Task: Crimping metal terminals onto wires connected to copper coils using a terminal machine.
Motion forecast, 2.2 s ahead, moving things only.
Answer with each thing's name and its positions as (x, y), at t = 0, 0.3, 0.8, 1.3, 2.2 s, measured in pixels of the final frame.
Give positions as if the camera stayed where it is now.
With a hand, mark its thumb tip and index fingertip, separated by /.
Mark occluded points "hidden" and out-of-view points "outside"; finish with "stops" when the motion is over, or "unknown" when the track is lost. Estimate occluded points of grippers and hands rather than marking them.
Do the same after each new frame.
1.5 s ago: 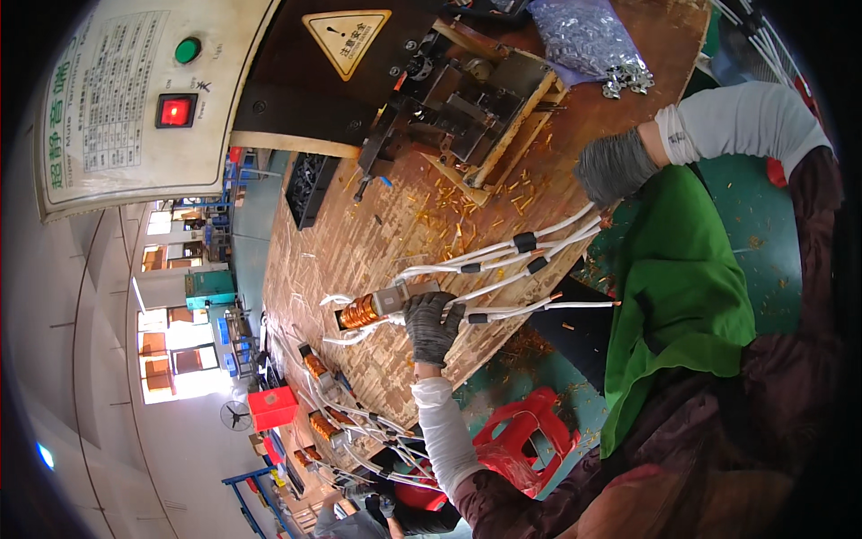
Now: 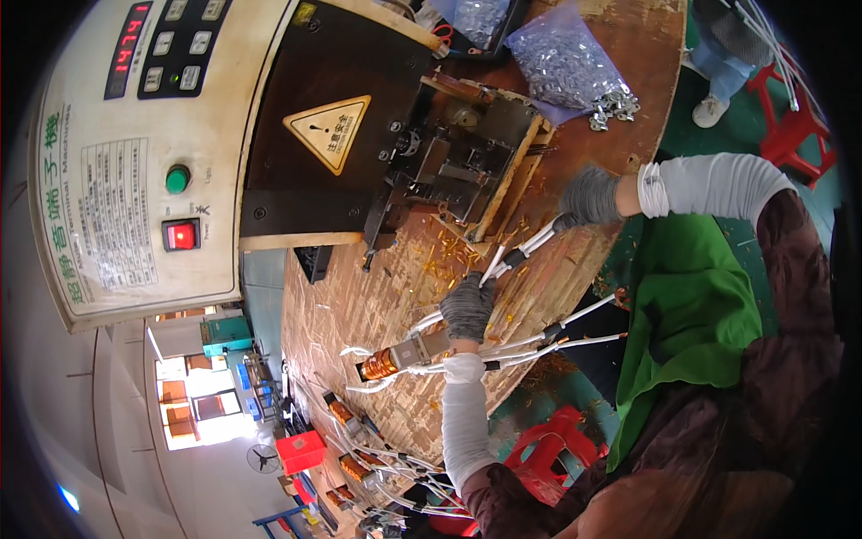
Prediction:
right hand: (565, 228)/(581, 215) (591, 163)/(602, 155) (518, 272)/(522, 260) (595, 187)/(606, 184) (612, 149)/(611, 134)

